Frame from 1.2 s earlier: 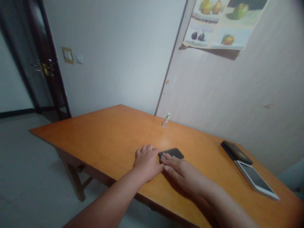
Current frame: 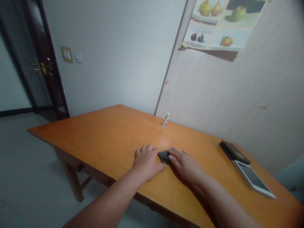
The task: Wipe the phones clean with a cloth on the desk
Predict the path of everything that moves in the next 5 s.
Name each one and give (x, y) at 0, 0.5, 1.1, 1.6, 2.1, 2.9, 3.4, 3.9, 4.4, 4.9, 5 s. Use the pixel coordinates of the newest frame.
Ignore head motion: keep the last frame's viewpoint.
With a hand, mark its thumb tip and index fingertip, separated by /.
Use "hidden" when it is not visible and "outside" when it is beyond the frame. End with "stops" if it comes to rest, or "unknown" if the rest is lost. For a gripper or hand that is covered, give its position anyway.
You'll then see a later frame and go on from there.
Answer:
gray smartphone with black screen: (167, 156) (169, 153) (174, 152) (172, 153) (167, 155) (166, 155) (167, 154) (168, 153) stops
small white cleaning cloth: hidden hidden hidden hidden (171, 151) (172, 151) (173, 152) (177, 153) stops
left hand: (166, 164)/(160, 156) (165, 163)/(160, 157) (165, 162)/(160, 155) (164, 163)/(160, 155) (167, 164)/(160, 154) (165, 163)/(159, 156) (164, 163)/(160, 153) (164, 159)/(158, 152) (162, 159)/(159, 151) (159, 158)/(160, 149) (159, 156)/(160, 149)
right hand: (169, 158)/(165, 152) (166, 160)/(160, 153) (166, 159)/(159, 153) (164, 162)/(157, 153) (170, 154)/(167, 149) (169, 159)/(164, 152) (172, 161)/(168, 157) (175, 158)/(173, 160) (176, 155)/(175, 160) (182, 151)/(180, 152) (181, 151)/(178, 151)

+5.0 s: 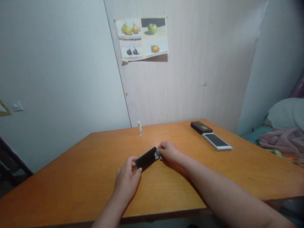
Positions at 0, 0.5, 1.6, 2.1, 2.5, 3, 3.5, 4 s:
gray smartphone with black screen: (146, 159) (151, 165) (147, 166) (146, 165) (145, 166) (146, 164) stops
small white cleaning cloth: (158, 154) (159, 150) (150, 161) (149, 159) (147, 160) (151, 158) (151, 160) (151, 162)
left hand: (139, 169)/(138, 162) (141, 174)/(142, 170) (145, 172)/(142, 163) stops
right hand: (160, 151)/(158, 153) (159, 147)/(158, 146) (150, 162)/(152, 163) (149, 162)/(148, 159) (147, 165)/(144, 162) (149, 164)/(149, 162) (149, 167)/(150, 164) (149, 170)/(151, 167)

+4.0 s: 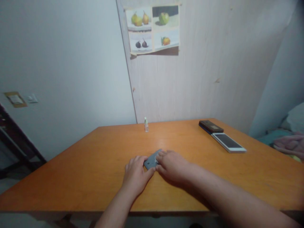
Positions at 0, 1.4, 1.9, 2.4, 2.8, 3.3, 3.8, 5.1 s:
small white cleaning cloth: (157, 159) (154, 163) (154, 164) (155, 159) (155, 155) (155, 154) (155, 152) (153, 153)
right hand: (156, 166)/(158, 163) (154, 169)/(159, 168) (156, 168)/(160, 168) (155, 166)/(157, 165) (156, 164)/(155, 161) (156, 159)/(155, 159) (156, 158)/(155, 156) (153, 158)/(153, 156)

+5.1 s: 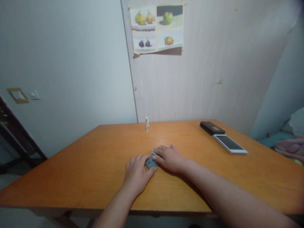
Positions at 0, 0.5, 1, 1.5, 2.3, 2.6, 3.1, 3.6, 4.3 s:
small white cleaning cloth: (154, 153) (155, 153) (156, 152) (153, 155) (154, 153) (152, 156) (153, 155) (154, 156) (150, 161)
right hand: (154, 158)/(154, 155) (154, 158)/(154, 155) (154, 159)/(154, 153) (152, 165)/(150, 155) (153, 165)/(151, 154) (152, 167)/(149, 156) (153, 167)/(151, 156) (153, 168)/(151, 157) (151, 174)/(150, 166)

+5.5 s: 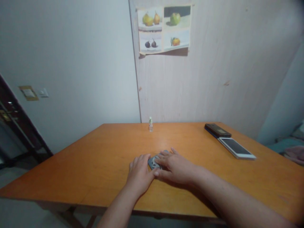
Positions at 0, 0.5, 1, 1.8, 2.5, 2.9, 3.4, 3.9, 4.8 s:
small white cleaning cloth: (155, 160) (156, 159) (159, 156) (159, 157) (160, 156) stops
right hand: (156, 173)/(156, 167) (157, 172)/(157, 166) (158, 167)/(159, 162) (158, 169)/(160, 163) (159, 168)/(160, 160) (160, 167)/(160, 158) (159, 169)/(159, 158) stops

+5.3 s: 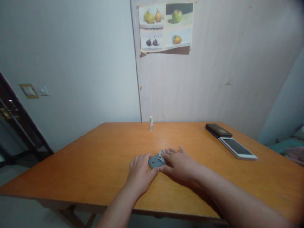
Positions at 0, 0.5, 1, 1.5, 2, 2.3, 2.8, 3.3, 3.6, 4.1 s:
gray smartphone with black screen: (158, 160) (158, 160) (157, 160) (157, 160) (159, 160) (159, 160) (161, 159) (165, 151) stops
small white cleaning cloth: (162, 155) (160, 156) (159, 156) (159, 156) (167, 151) (164, 155) (169, 151) (173, 145) (176, 144) (171, 149)
left hand: (158, 168)/(153, 158) (157, 168)/(153, 158) (158, 168)/(153, 158) (158, 168)/(153, 158) (158, 168)/(153, 158) (158, 168)/(153, 158) (159, 168)/(154, 159) (167, 159)/(160, 153) (169, 160)/(164, 150) (166, 158)/(164, 151)
right hand: (159, 169)/(160, 156) (160, 172)/(158, 158) (159, 169)/(158, 159) (160, 168)/(158, 160) (169, 151)/(169, 152) (166, 156)/(166, 157) (172, 150)/(170, 151) (173, 144)/(174, 147) (177, 143)/(177, 143) (172, 149)/(172, 150)

